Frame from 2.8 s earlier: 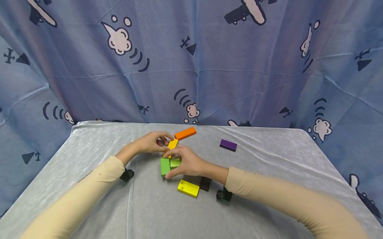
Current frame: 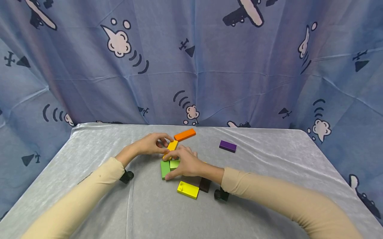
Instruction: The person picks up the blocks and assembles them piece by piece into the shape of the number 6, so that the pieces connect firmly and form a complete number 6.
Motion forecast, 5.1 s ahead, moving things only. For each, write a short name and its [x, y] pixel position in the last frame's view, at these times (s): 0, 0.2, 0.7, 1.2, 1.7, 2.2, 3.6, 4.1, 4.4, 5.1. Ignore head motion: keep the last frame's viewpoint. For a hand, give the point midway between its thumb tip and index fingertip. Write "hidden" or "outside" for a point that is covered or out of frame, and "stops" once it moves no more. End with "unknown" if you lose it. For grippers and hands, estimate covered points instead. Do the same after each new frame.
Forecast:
right hand: [170, 169] [170, 169] [174, 164] [188, 159] [197, 166] [202, 180] [200, 194] stops

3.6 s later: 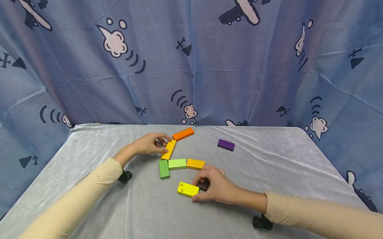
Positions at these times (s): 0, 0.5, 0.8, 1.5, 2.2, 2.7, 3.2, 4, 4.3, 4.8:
right hand: [198, 193] [200, 194] [199, 194] [199, 193] [200, 193] [216, 175] [237, 150] [232, 144] stops

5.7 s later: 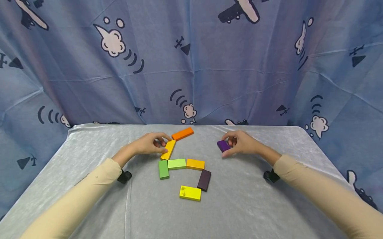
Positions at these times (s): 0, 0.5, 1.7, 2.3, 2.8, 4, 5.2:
purple block: [224, 147] [223, 149] [198, 163] [181, 176] [174, 180] [170, 185] [171, 186]
right hand: [228, 149] [229, 149] [204, 162] [188, 176] [180, 180] [176, 185] [177, 185]

